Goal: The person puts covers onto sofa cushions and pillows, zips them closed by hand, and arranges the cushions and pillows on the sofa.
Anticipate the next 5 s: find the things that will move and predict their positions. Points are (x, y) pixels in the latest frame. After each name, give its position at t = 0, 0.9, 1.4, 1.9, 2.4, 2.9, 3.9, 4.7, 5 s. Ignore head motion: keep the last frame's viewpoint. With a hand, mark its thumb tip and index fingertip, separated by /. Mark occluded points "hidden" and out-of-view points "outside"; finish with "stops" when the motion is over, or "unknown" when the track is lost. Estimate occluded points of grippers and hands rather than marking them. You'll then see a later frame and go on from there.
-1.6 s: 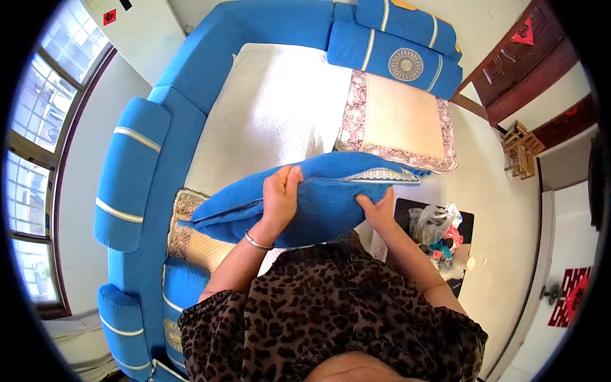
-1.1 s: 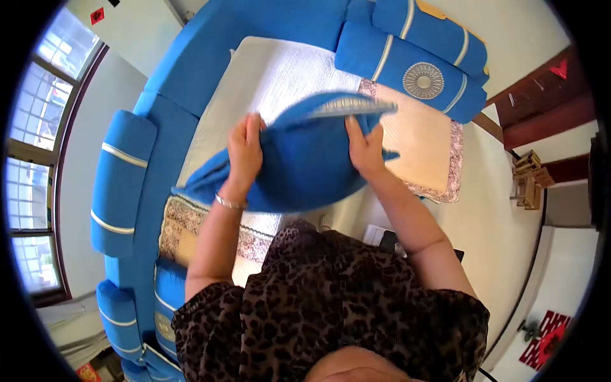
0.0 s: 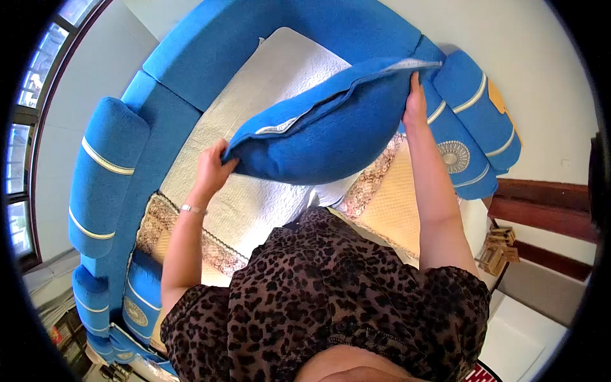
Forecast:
large blue cushion: (320, 129) (311, 102) (269, 95) (259, 92) (294, 32) (298, 23) stops
left hand: (235, 161)/(228, 155) (342, 161)/(344, 151) (197, 83)/(192, 81) (183, 77)/(176, 80) outside (248, 209)/(244, 211) (267, 238)/(266, 239) (259, 289)/(257, 285) (260, 337)/(258, 333)
right hand: (415, 73)/(400, 69) (326, 67)/(343, 51) (298, 57)/(296, 50) (322, 48)/(321, 45) outside (312, 40)/(310, 17) (313, 64)/(305, 48) (308, 170)/(310, 168) (266, 242)/(269, 238)

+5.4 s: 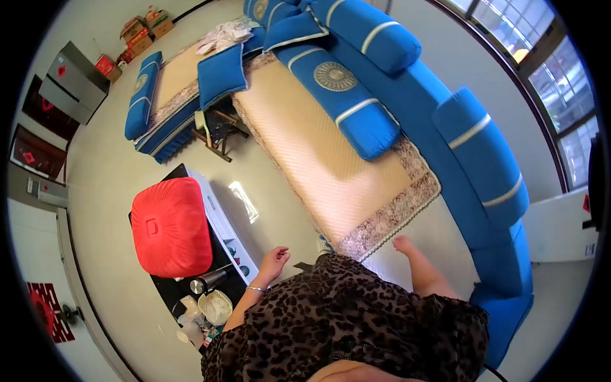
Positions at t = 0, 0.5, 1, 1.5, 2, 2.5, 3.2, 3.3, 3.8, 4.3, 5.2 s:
small blue pillow with silver trim: (221, 75) (221, 75) (221, 75) (221, 75) (220, 71) (223, 64) (217, 69) (217, 66) (222, 63) (278, 96) (388, 235)
small blue pillow with silver trim: (294, 31) (294, 31) (294, 31) (294, 31) (294, 31) (294, 31) (285, 26) (276, 27) (271, 66) (294, 174) (335, 345)
left hand: (289, 255)/(287, 249) (228, 199)/(229, 196) (197, 127)/(200, 127) (199, 97)/(201, 101) (206, 95)/(207, 101) (212, 62)/(218, 66) (197, 62)/(200, 63) (196, 58)/(200, 60) (214, 50)/(220, 58) (269, 80)/(267, 87) (397, 217)/(391, 221)
right hand: (392, 241)/(393, 242) (283, 165)/(286, 165) (282, 131)/(287, 133) (245, 81)/(258, 81) (226, 69)/(234, 74) (224, 51)/(223, 58) (273, 24)/(276, 29) (278, 15)/(279, 19) (268, 53)/(276, 60) (285, 192)/(296, 195) outside/(306, 377)

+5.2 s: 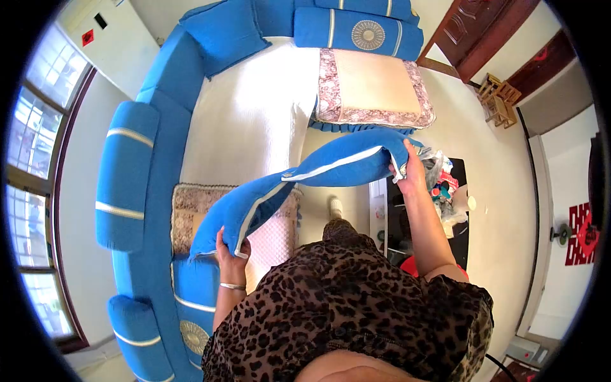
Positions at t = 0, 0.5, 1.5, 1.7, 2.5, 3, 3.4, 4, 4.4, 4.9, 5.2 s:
small blue pillow with silver trim: (241, 214) (248, 137) (227, 102) (228, 105) (238, 82) (220, 80) (214, 69) (218, 58) (218, 57) (219, 51) (219, 47)
small blue pillow with silver trim: (351, 159) (351, 76) (261, 43) (256, 42) (253, 29) (255, 26) (255, 26) (255, 26) (261, 24) (271, 27) (269, 24)
left hand: (223, 227)/(230, 227) (222, 148)/(233, 144) (211, 103)/(217, 98) (215, 101)/(221, 95) (226, 76)/(231, 74) (215, 65)/(219, 67) (212, 49)/(216, 53) (210, 36)/(211, 42) (210, 38)/(212, 43) (215, 28)/(211, 39) (231, 31)/(217, 30)
right hand: (406, 140)/(397, 142) (373, 53)/(369, 57) (272, 13)/(271, 15) (263, 12)/(261, 14) outside/(249, 7) (267, 1)/(267, 5) (285, 4)/(285, 7) (261, 6)/outside (266, 4)/(270, 7) (271, 5)/(276, 7) (270, 2)/outside

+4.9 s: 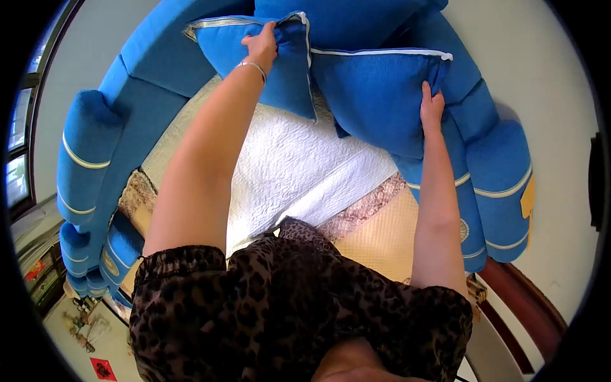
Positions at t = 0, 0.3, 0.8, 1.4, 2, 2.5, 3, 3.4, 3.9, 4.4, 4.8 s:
small blue pillow with silver trim: (263, 59) (260, 63) (251, 65) stops
left hand: (273, 24)/(256, 37) (290, 69)/(266, 41) (252, 187)/(243, 171) (205, 282)/(205, 277) (184, 326)/(182, 321) (184, 350)/(184, 347) (175, 353)/(175, 350) (152, 346)/(152, 343) (138, 336)/(138, 333) (137, 309)/(141, 308) (135, 307)/(137, 306)
right hand: (424, 83)/(427, 89) (425, 84)/(449, 83) (295, 97)/(284, 71) (282, 209)/(286, 186) (203, 258)/(197, 243) (147, 277)/(142, 265) (152, 306)/(147, 299) (141, 285)/(140, 279) (130, 299)/(131, 295) (137, 307)/(139, 304) (134, 317)/(134, 314)

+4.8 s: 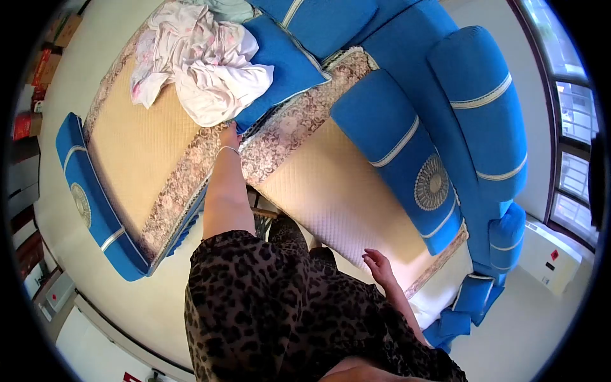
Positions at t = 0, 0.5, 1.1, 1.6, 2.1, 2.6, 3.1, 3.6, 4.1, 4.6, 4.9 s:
small blue pillow with silver trim: (277, 72) (275, 93) (431, 314) (426, 320) (418, 318) (425, 326) (430, 352) (439, 346) (451, 342) (461, 327) (463, 320)
left hand: (234, 121)/(234, 124) (227, 107)/(226, 105) (420, 325)/(425, 314) (420, 331)/(420, 327) (415, 315)/(431, 312) (426, 324)/(430, 321) (429, 350)/(433, 349) (440, 344)/(443, 342) (453, 339)/(456, 338) (464, 324)/(466, 321) (470, 315)/(471, 313)
right hand: (366, 258)/(365, 252) (374, 271)/(376, 264) (410, 325)/(435, 317) (410, 327)/(420, 323) (405, 325)/(415, 322) (409, 339)/(415, 337) (415, 362)/(421, 363) (429, 355)/(431, 355) (445, 350)/(446, 350) (464, 334)/(462, 333) (469, 324)/(465, 323)

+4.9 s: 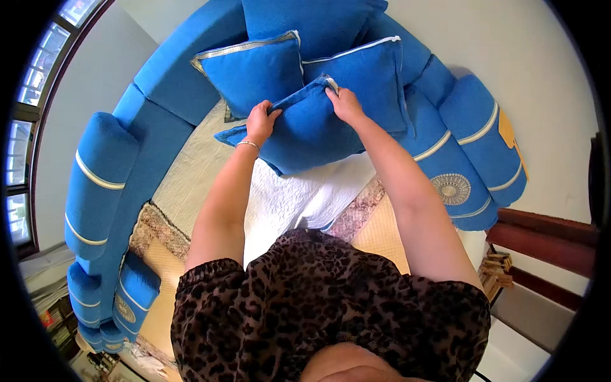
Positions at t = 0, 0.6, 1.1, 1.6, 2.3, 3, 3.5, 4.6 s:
small blue pillow with silver trim: (253, 73) (253, 73) (250, 83) (221, 79) (214, 79) stops
small blue pillow with silver trim: (301, 129) (298, 119) (299, 121) (288, 113) (292, 105) stops
left hand: (279, 110)/(270, 110) (278, 91)/(274, 89) (252, 83)/(253, 67) (210, 73)/(209, 61) (266, 85)/(245, 60) (277, 107)/(266, 83) (292, 165)/(288, 150) (254, 322)/(249, 317)
right hand: (327, 89)/(332, 95) (326, 91)/(337, 84) (325, 88)/(325, 88) (310, 75)/(310, 76) (289, 75)/(293, 55) (336, 108)/(337, 85) (365, 168)/(364, 163) (286, 225)/(287, 221)

